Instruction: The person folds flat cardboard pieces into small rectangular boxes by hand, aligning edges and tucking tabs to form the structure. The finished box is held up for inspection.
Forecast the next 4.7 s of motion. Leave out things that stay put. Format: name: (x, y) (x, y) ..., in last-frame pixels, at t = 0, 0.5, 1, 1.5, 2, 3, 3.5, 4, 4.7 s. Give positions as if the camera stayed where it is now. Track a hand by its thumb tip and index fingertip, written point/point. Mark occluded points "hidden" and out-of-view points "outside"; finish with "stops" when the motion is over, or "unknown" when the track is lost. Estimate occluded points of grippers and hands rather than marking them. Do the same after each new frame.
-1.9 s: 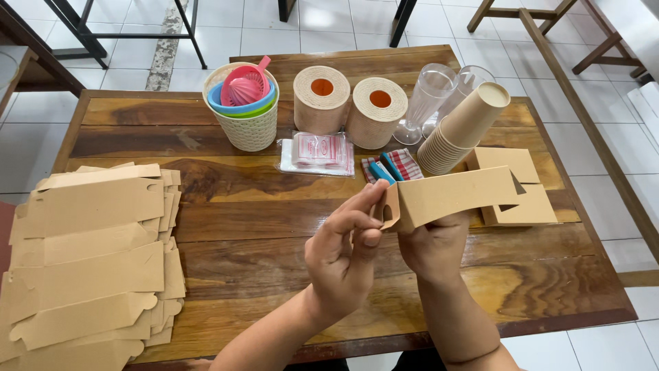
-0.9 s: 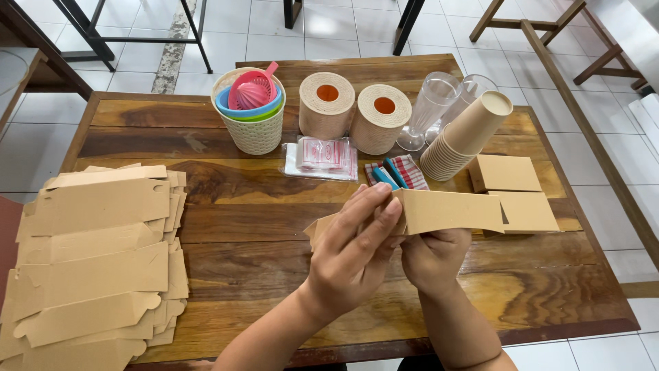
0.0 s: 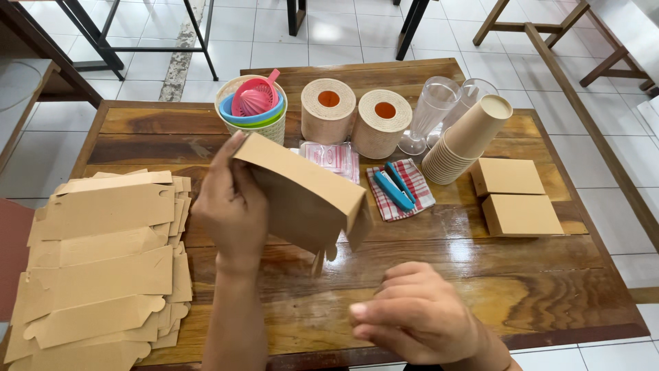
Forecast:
brown cardboard box blank: (304, 199) (325, 201) (330, 192) (330, 210) (330, 208) (329, 217) (327, 213) (316, 210) (321, 219)
left hand: (234, 161)/(238, 138) (270, 166)/(247, 134) (377, 232)/(369, 215) (391, 243)/(390, 238) (390, 230)/(388, 220) (387, 233)/(389, 224) (383, 234)/(387, 217) (377, 236)/(384, 238) (376, 239)/(388, 252)
right hand: (356, 324)/(354, 299) (375, 248)/(411, 196) (376, 241)/(403, 220) (414, 238)/(419, 223) (417, 220)/(415, 215) (419, 231)/(416, 225) (403, 242)/(406, 228) (390, 251)/(395, 220) (389, 269)/(404, 224)

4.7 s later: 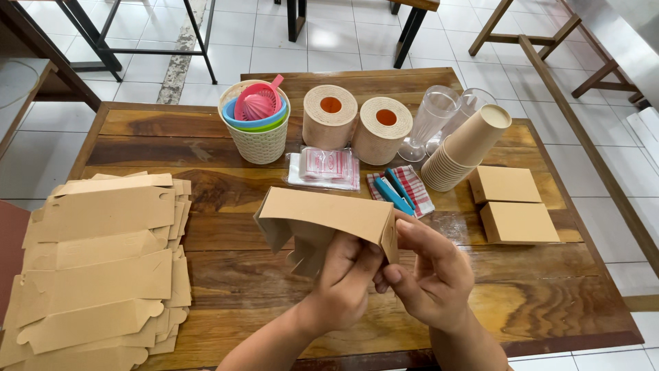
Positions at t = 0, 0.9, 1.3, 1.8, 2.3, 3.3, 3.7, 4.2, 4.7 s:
brown cardboard box blank: (325, 223) (347, 205) (358, 209) (325, 208) (287, 195) (298, 226) (311, 227) (313, 225) (313, 219)
left hand: (380, 242)/(391, 256) (396, 252)/(390, 239) (356, 232)/(358, 230) (292, 212)/(301, 211) (227, 213)/(234, 180) (349, 240)/(344, 220) (344, 231)/(322, 199) (368, 263)/(348, 228) (367, 332)/(354, 297)
right hand: (392, 273)/(407, 228) (383, 259)/(416, 231) (366, 269)/(385, 217) (397, 283)/(399, 267) (338, 311)/(353, 230) (394, 279)/(403, 246) (415, 272)/(417, 237) (406, 235)/(427, 205) (380, 243)/(405, 208)

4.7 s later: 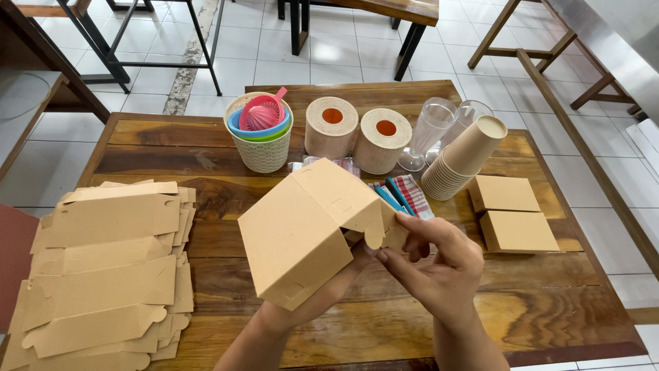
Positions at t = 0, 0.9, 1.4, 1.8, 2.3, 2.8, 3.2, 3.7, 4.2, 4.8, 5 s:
brown cardboard box blank: (314, 227) (307, 226) (319, 225) (319, 223) (323, 225) (322, 229) (327, 229) (330, 224) (333, 228) (320, 221) (308, 218)
left hand: (367, 339)/(354, 305) (298, 346)/(297, 325) (300, 344)/(300, 324) (304, 330)/(305, 313) (307, 302)/(309, 287) (310, 276)/(312, 263) (367, 256)/(370, 238) (375, 244)/(377, 222) (367, 238)/(369, 206) (352, 237)/(351, 214) (346, 239)/(354, 219)
right hand: (379, 251)/(403, 216) (378, 269)/(388, 246) (385, 255)/(412, 223) (390, 246)/(406, 219) (400, 250)/(415, 242) (407, 249)/(429, 249) (423, 244)/(423, 236) (403, 237)/(419, 235) (416, 262)/(397, 186) (383, 258)/(398, 200) (404, 250)/(400, 205)

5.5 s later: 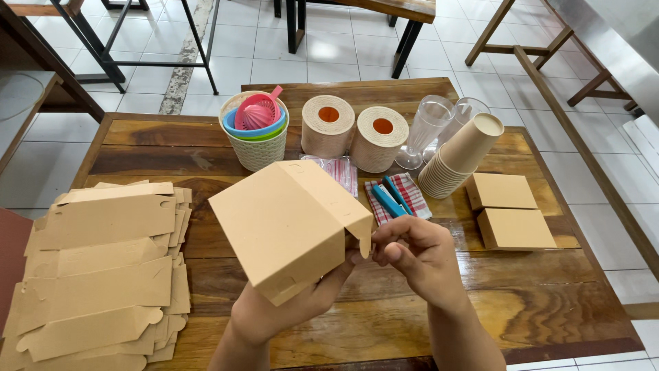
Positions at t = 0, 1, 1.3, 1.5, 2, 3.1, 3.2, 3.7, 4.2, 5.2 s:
brown cardboard box blank: (292, 224) (314, 215) (323, 225) (324, 225) (333, 224) (357, 238) (359, 236) (362, 239) (363, 243) (358, 242)
left hand: (351, 261)/(353, 242) (336, 244)/(339, 232) (334, 252)/(348, 240) (349, 252)/(358, 241) (382, 244)/(381, 251) (373, 246)/(380, 234) (375, 245)/(382, 232) (380, 245)/(386, 235) (385, 257)/(393, 231) (362, 250)/(379, 230)
right hand: (389, 250)/(378, 240) (390, 232)/(397, 227) (394, 224)/(401, 220) (395, 223)/(404, 221) (403, 221)/(412, 220) (430, 227)/(390, 190) (428, 233)/(383, 196) (410, 247)/(384, 205) (412, 235)/(390, 219) (412, 262)/(380, 213)

